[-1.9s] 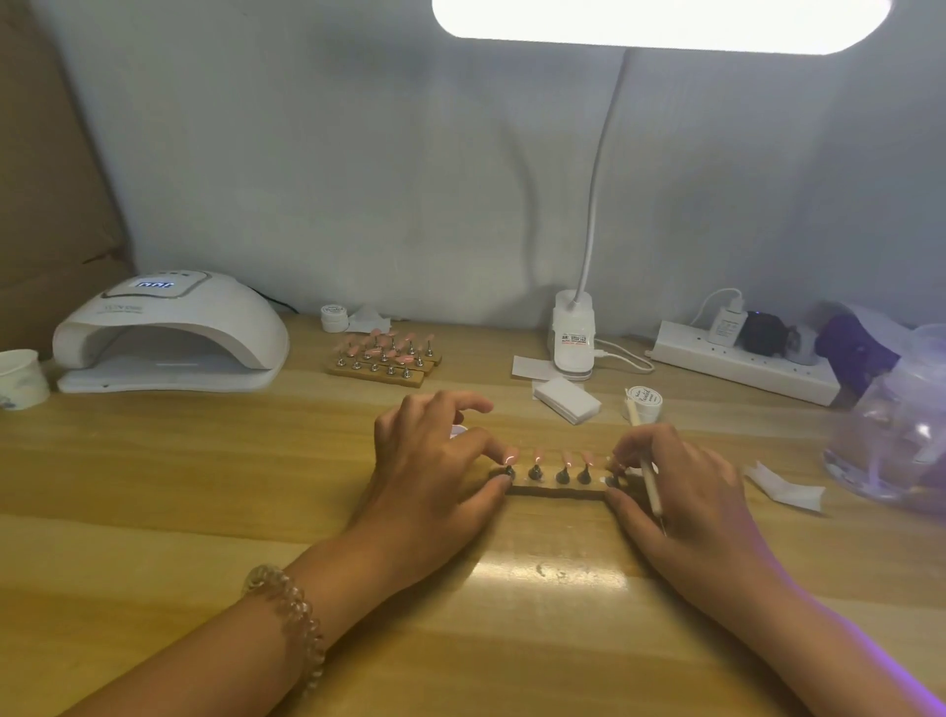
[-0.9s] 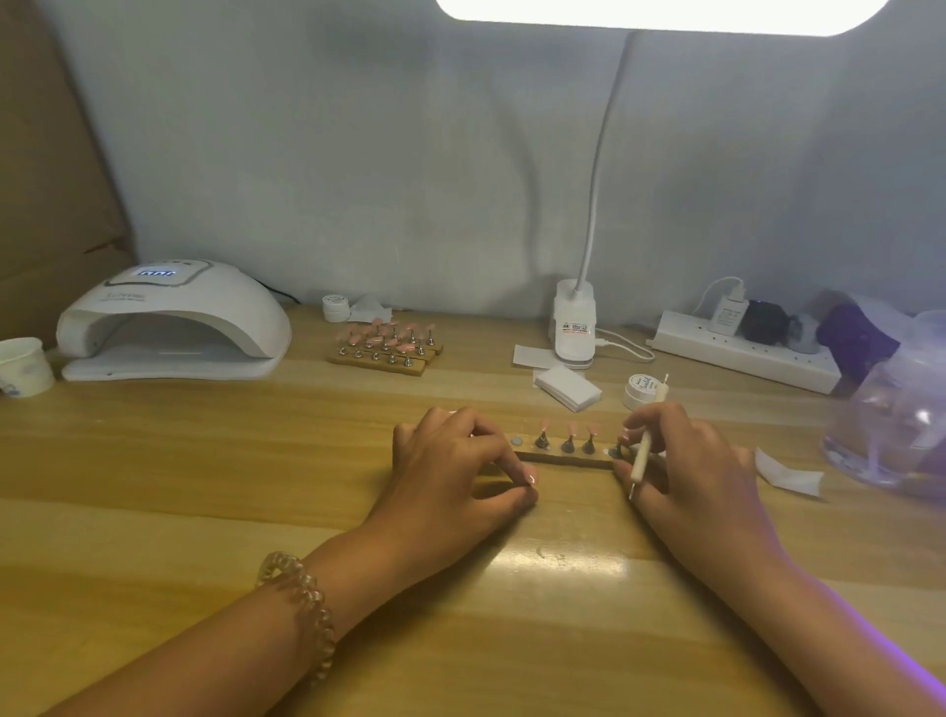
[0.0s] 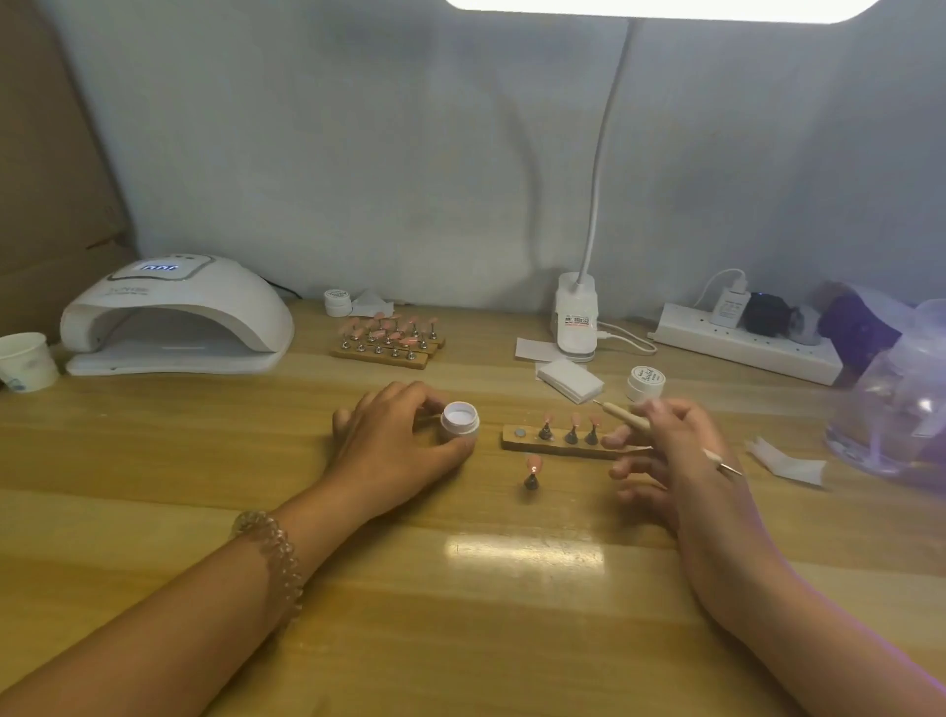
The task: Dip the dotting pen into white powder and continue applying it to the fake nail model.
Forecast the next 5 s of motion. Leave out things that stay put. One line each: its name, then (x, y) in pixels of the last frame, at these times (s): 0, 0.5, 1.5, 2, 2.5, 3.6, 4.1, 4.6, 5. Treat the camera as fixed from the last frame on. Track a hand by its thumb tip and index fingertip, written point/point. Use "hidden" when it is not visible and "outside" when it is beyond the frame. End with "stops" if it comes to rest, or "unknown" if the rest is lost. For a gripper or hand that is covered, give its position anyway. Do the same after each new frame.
wooden-handled dotting pen: (665, 438) (662, 474) (666, 476) (685, 447) (674, 454) (649, 480) stops
small open white jar: (460, 421) (542, 515) (540, 517) (429, 408) hidden (430, 413) stops
left hand: (477, 435)/(450, 413) (551, 544)/(524, 491) (551, 544)/(523, 491) (451, 415)/(427, 399) (483, 437)/(468, 397) (548, 489)/(541, 487) (544, 494)/(544, 491) stops
right hand: (648, 398)/(623, 407) (607, 444)/(643, 475) (613, 453)/(651, 477) (639, 404)/(626, 423) (608, 416)/(610, 436) (582, 463)/(608, 479) stops

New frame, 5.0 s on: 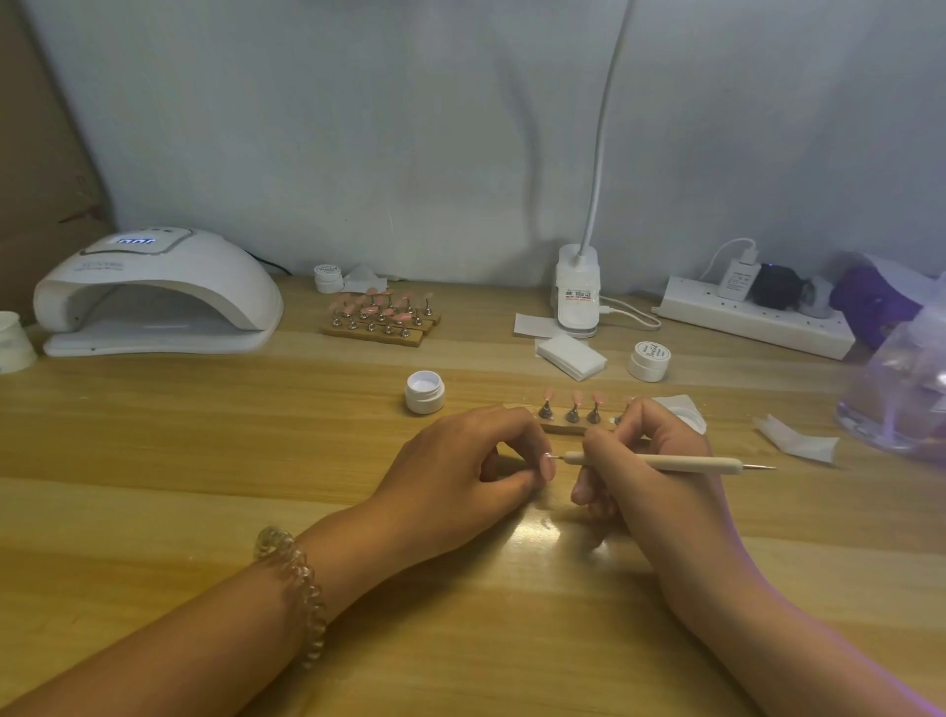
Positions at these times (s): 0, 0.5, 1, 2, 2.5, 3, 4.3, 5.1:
wooden-handled dotting pen: (655, 463) (674, 458) (679, 455) (658, 449) (615, 485) (654, 483) (656, 468) (653, 469)
small open white jar: (424, 392) (424, 392) (424, 392) (430, 396) (495, 458) (488, 437) (433, 405) (433, 405)
left hand: (542, 477)/(546, 473) (543, 472)/(547, 468) (539, 467)/(539, 460) (453, 407)/(422, 378) (511, 481)/(488, 429) (510, 462)/(482, 419) (546, 470)/(538, 467) (547, 468)/(541, 469)
right hand: (583, 443)/(607, 459) (598, 425)/(623, 449) (607, 388)/(610, 433) (590, 402)/(602, 427) (544, 444)/(579, 475) (586, 423)/(612, 457) (584, 453)/(611, 463) (581, 456)/(606, 464)

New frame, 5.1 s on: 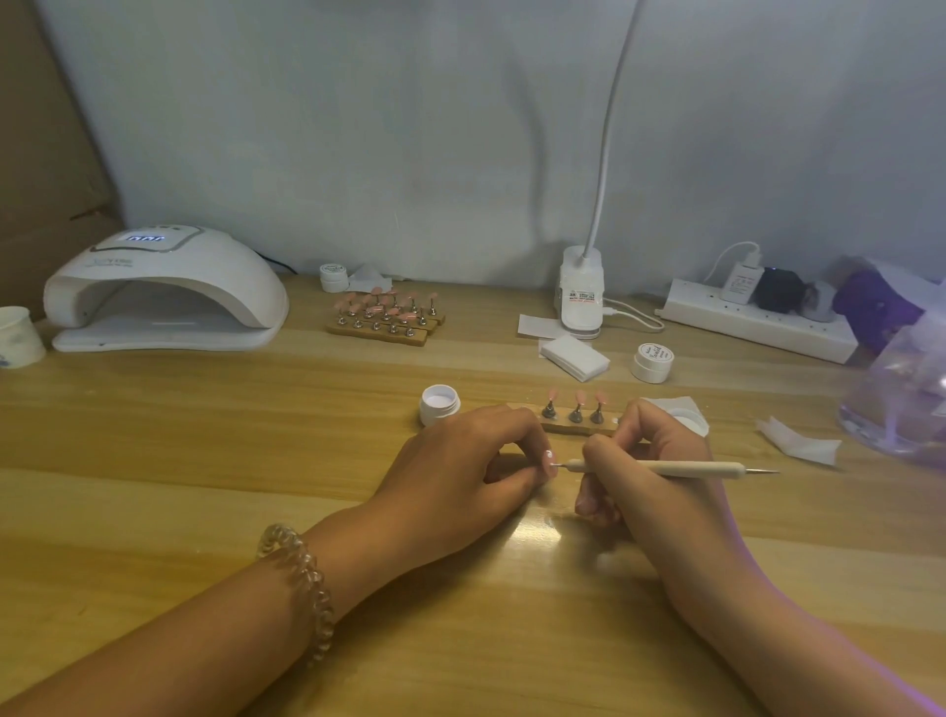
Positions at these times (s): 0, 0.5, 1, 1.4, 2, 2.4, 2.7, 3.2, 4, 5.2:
wooden-handled dotting pen: (656, 469) (657, 468) (657, 467) (658, 467) (689, 460) (681, 461) (684, 461) (666, 447) (606, 489) (666, 465)
small open white jar: (439, 405) (439, 405) (439, 405) (439, 405) (439, 405) (439, 405) (439, 405) (443, 413) (506, 473) (438, 407)
pink fake nail on metal stand: (548, 464) (548, 464) (547, 465) (548, 465) (548, 455) (533, 449) stops
left hand: (550, 467)/(545, 468) (551, 468)/(546, 469) (551, 470)/(545, 469) (552, 469)/(545, 468) (545, 469)/(550, 463) (543, 463)/(540, 457) (544, 468)/(538, 449) (468, 429)/(448, 399) (529, 498)/(512, 447) (541, 461)/(535, 460)
right hand: (584, 456)/(609, 463) (583, 454)/(611, 462) (585, 454)/(610, 464) (586, 453)/(611, 463) (617, 419)/(641, 451) (606, 417)/(629, 451) (605, 391)/(607, 438) (608, 400)/(583, 426) (533, 450)/(573, 482) (587, 450)/(616, 462)

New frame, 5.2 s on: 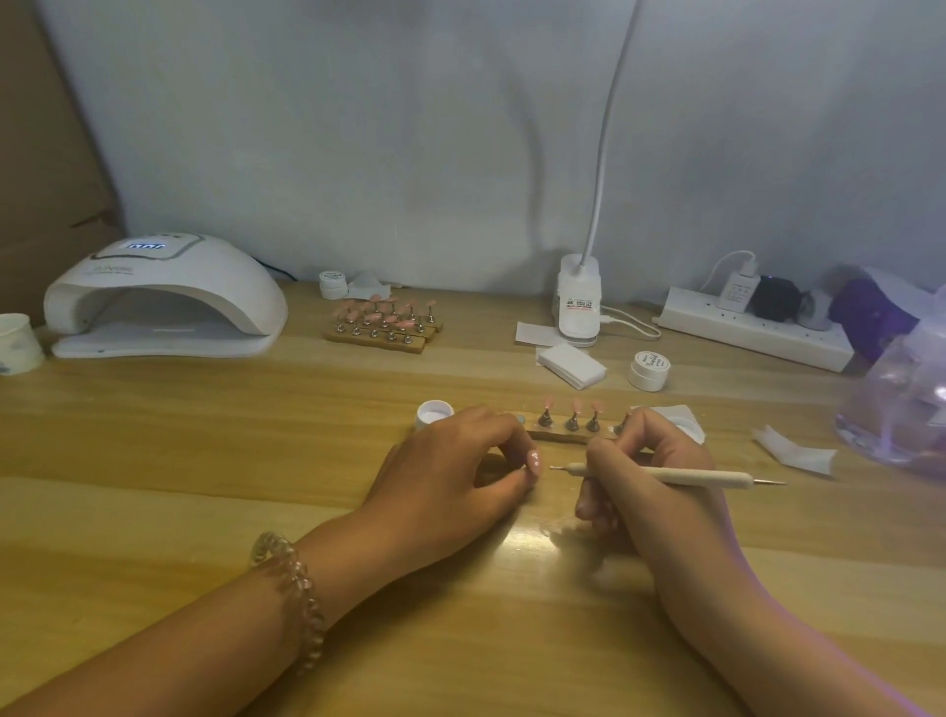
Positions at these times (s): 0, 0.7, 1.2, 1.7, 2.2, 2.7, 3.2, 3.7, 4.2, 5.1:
wooden-handled dotting pen: (661, 475) (646, 480) (645, 478) (646, 478) (645, 479) (714, 460) (697, 458) (689, 458) (687, 459) (694, 456)
pink fake nail on metal stand: (532, 464) (536, 469) (538, 469) (537, 470) (538, 470) (527, 443) (518, 409) stops
pink fake nail on metal stand: (545, 415) (545, 415) (545, 415) (545, 415) (545, 415) (545, 415) (545, 415) (545, 415) (548, 416) (563, 469)
left hand: (537, 470)/(531, 468) (537, 475)/(536, 471) (539, 475)/(536, 471) (539, 475)/(534, 471) (536, 476)/(537, 472) (524, 446)/(529, 446) (528, 406)/(519, 408) (531, 401)/(521, 405) (559, 412)/(545, 386) (567, 475)/(558, 474)
right hand: (583, 459)/(611, 472) (575, 464)/(601, 475) (574, 465)/(601, 473) (573, 463)/(601, 475) (573, 462)/(598, 475) (644, 415)/(669, 444) (630, 405)/(653, 445) (622, 410)/(640, 443) (622, 410)/(641, 445) (631, 403)/(647, 437)

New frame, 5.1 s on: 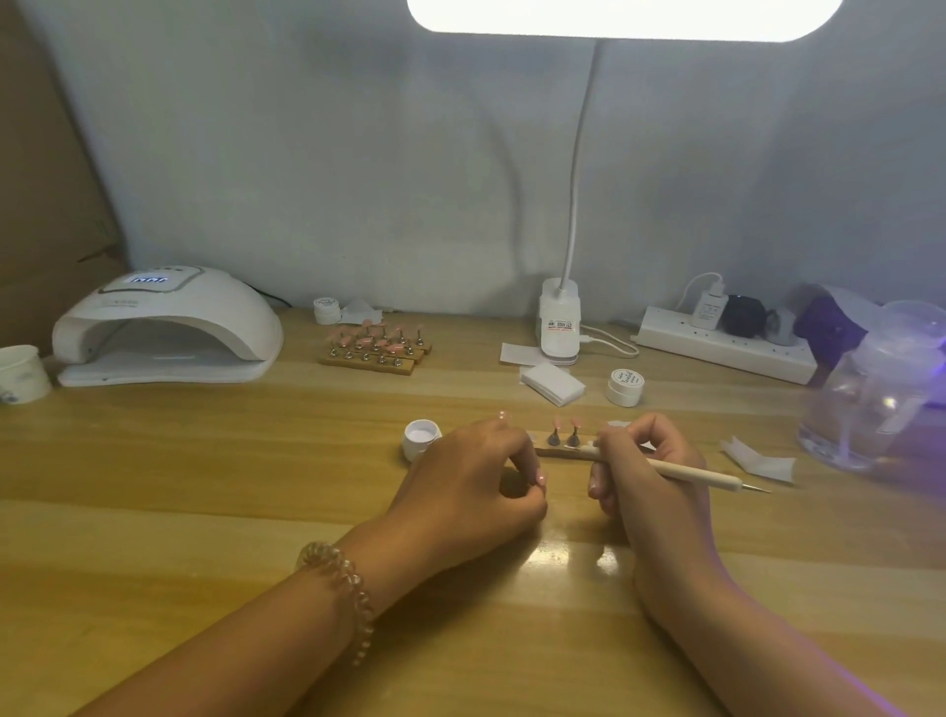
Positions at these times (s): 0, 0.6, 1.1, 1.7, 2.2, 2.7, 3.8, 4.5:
wooden-handled dotting pen: (658, 467) (655, 468) (654, 468) (657, 469) (611, 495) (596, 497) (651, 472) (641, 472)
small open white jar: (421, 439) (421, 439) (421, 439) (421, 439) (490, 484) (501, 490) hidden (426, 433)
left hand: (545, 487)/(536, 487) (548, 484)/(541, 482) (543, 479)/(539, 479) (464, 446)/(430, 402) (503, 519)/(475, 478) (504, 530)/(487, 478) (470, 465)/(467, 424) (545, 477)/(539, 481)
right hand: (600, 419)/(615, 450) (595, 426)/(611, 453) (595, 427)/(612, 454) (595, 423)/(612, 454) (540, 464)/(570, 486) (531, 461)/(558, 490) (584, 417)/(607, 451) (574, 448)/(598, 467)

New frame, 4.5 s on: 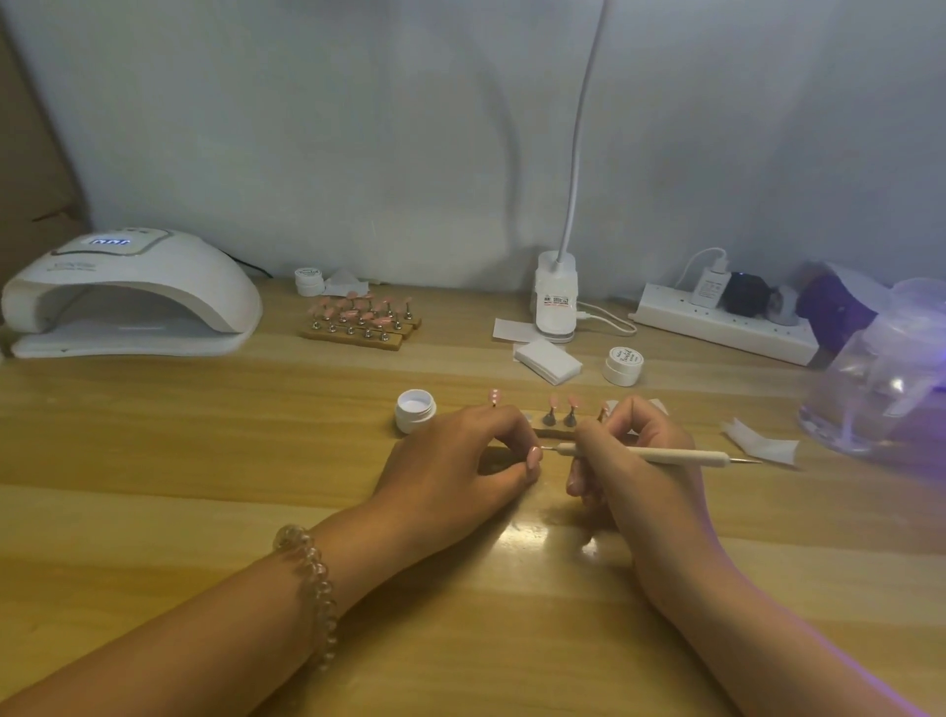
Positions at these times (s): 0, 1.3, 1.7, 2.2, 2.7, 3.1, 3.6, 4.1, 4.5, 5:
wooden-handled dotting pen: (643, 454) (639, 457) (639, 456) (661, 453) (644, 457) (640, 458) (638, 458) (639, 458) (639, 457) (662, 457)
right hand: (572, 429)/(598, 449) (566, 434)/(590, 455) (568, 433)/(594, 454) (587, 416)/(621, 443) (569, 434)/(600, 460) (567, 439)/(590, 458) (566, 440)/(589, 457) (568, 440)/(592, 460) (569, 440)/(594, 462) (579, 420)/(609, 459)

